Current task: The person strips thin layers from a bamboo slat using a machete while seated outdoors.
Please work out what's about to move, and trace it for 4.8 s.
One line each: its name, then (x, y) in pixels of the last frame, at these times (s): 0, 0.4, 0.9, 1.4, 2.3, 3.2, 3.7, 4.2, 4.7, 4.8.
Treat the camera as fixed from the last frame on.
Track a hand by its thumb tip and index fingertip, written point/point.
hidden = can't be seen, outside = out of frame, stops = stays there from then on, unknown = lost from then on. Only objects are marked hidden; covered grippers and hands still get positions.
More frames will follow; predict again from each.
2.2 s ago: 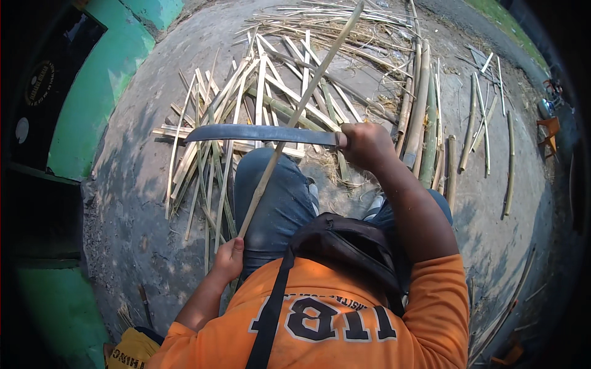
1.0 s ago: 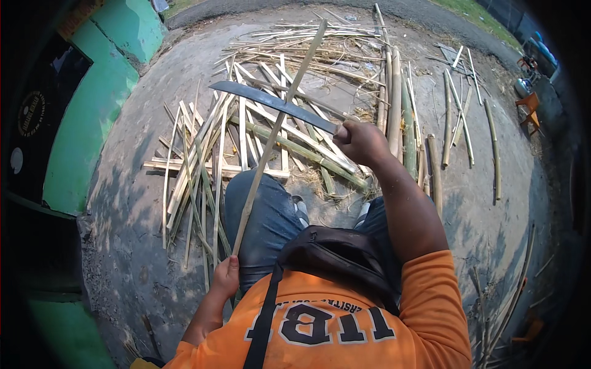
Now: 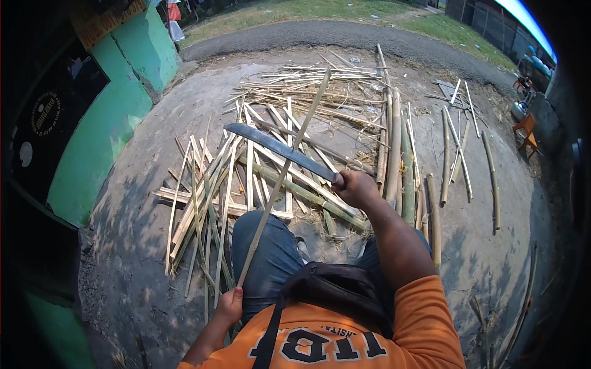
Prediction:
machete: (286, 152) (280, 152) (281, 154) (285, 155) (284, 119) (306, 110) (323, 94) (331, 94) (321, 99) (320, 101)
long bamboo slat: (280, 179) (274, 177) (275, 169) (274, 171) (272, 174) (277, 168) stops
left hand: (240, 286)/(242, 295) (236, 286)/(239, 300) (233, 283)/(236, 299) (231, 282)/(235, 299) (227, 281)/(235, 299) stops
right hand: (336, 184)/(341, 182) (332, 187)/(336, 183) (335, 186)/(335, 181) (336, 183)/(342, 180) (336, 166)/(339, 163) (341, 163)/(353, 164) (346, 157)/(356, 160) (348, 157)/(356, 160) (344, 159)/(356, 166) (344, 160)/(356, 166)

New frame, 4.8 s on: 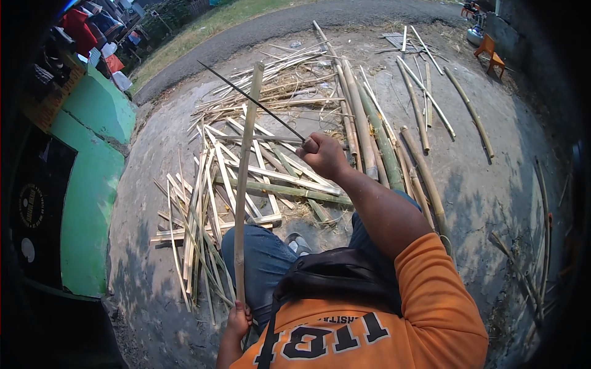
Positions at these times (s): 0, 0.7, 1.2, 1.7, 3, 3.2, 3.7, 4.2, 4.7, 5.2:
machete: (256, 102) (252, 104) (241, 160) (240, 174) (242, 190) (258, 152) (269, 133) (242, 195) (241, 201) (245, 179)
long bamboo slat: (242, 180) (242, 180) (248, 184) (251, 189) (258, 196) (260, 200) (264, 195) (261, 190) (257, 191) (254, 196)
right hand: (299, 149)/(315, 150) (300, 150)/(310, 149) (302, 162)/(306, 159) (300, 175)/(303, 171) (305, 171)/(307, 171) (314, 154)/(317, 156) (316, 145)/(322, 147) (304, 174)/(306, 174) (304, 175)/(307, 175) (304, 170)/(308, 173)

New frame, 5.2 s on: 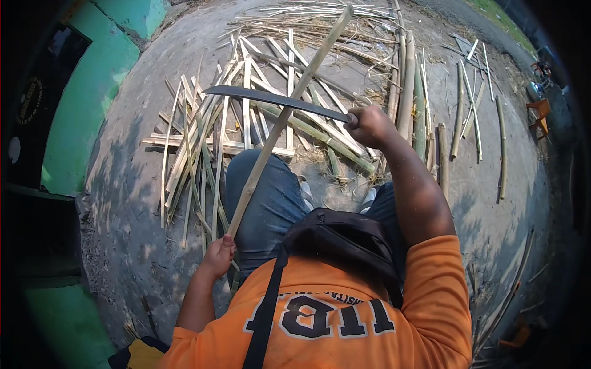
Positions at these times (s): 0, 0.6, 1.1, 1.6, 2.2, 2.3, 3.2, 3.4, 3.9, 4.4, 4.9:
machete: (282, 101) (265, 128) (260, 141) (273, 126) (256, 131) (252, 145) (260, 121) (271, 115) (257, 154) (256, 146) (249, 154)
right hand: (351, 117)/(353, 122) (340, 130)/(341, 130) (334, 132)/(336, 133) (345, 125)/(347, 126) (332, 134)/(334, 133) (329, 137)/(331, 134) (335, 129)/(338, 128) (345, 119)/(347, 121) (330, 139)/(334, 137) (331, 142)/(334, 140) (324, 141)/(328, 140)

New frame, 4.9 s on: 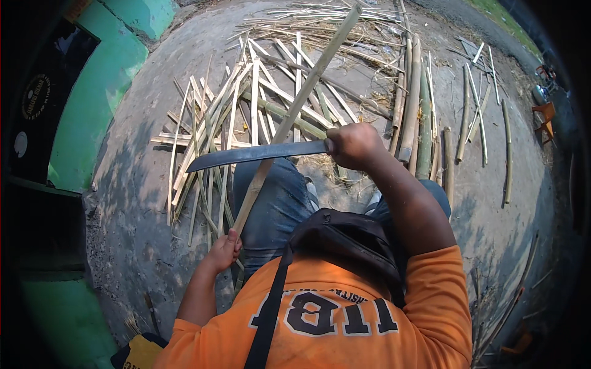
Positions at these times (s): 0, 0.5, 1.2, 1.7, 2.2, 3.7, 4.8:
machete: (260, 152) (260, 152) (273, 131) (266, 138) (284, 109) (322, 71) (298, 85)
long bamboo slat: (290, 117) (290, 114) (291, 116) (292, 124) (299, 127) (303, 126) (311, 105)
left hand: (232, 225)/(236, 249) (232, 225)/(237, 248) (232, 226)/(236, 248) (235, 229)/(238, 251) (244, 235)/(238, 244) (242, 230)/(237, 237) (239, 234)/(240, 240)
right hand: (334, 142)/(337, 141) (334, 140)/(340, 141) (348, 130)/(350, 131) (346, 132)/(350, 133) (355, 130)/(359, 131) (376, 112)/(378, 116) (378, 113)/(383, 115)

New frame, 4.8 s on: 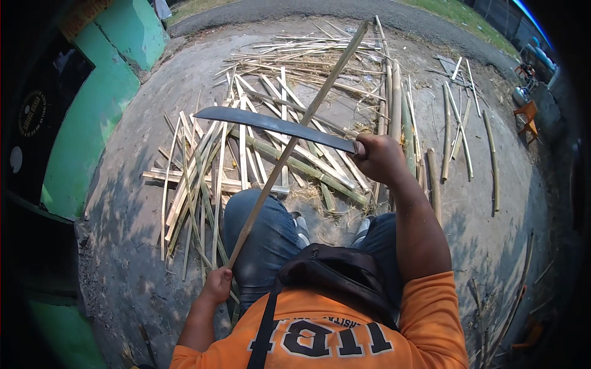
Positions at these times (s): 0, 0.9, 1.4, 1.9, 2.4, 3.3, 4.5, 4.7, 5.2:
machete: (280, 125) (344, 52) (281, 147) (268, 144) (252, 174) (285, 121) (254, 176) (270, 154) (247, 188)
long bamboo slat: (293, 142) (302, 146) (297, 151) (281, 154) (271, 159) (275, 159) (271, 161) (271, 163) (268, 166)
left hand: (231, 269)/(232, 275) (237, 268)/(227, 271) (231, 268)/(226, 273) (223, 262)/(226, 278) (224, 263)/(226, 280) (226, 263)/(227, 281) (221, 261)/(226, 282) stops
right hand: (356, 146)/(361, 148) (359, 132)/(373, 139) (356, 157)/(359, 157) (335, 165)/(339, 164) (323, 180)/(323, 178) (337, 149)/(337, 152) (325, 175)/(328, 176) (334, 165)/(340, 167) (317, 179)/(319, 179)

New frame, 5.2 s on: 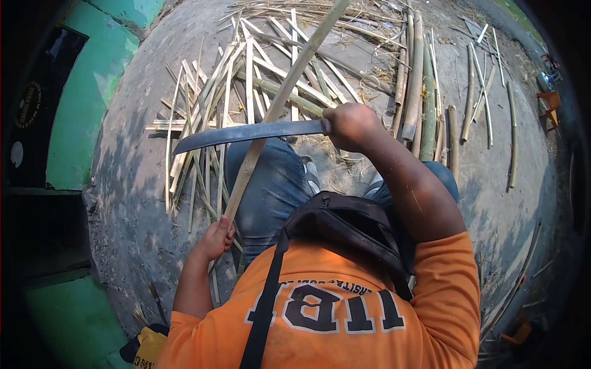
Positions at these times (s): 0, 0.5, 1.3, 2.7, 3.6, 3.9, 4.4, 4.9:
machete: (251, 132) (255, 126) (251, 140) (245, 133) (245, 128) (258, 111) (256, 99) (255, 100)
long bamboo slat: (276, 108) (277, 109) (282, 106) (274, 112) (277, 101) (279, 102) (277, 99) (272, 95)
right hand: (331, 123)/(332, 123) (331, 125)/(333, 127) (327, 127)/(332, 128) (324, 129)/(324, 130) (324, 121)/(330, 126) (335, 116)/(339, 119) (334, 111)/(337, 115) (331, 115)/(335, 115)

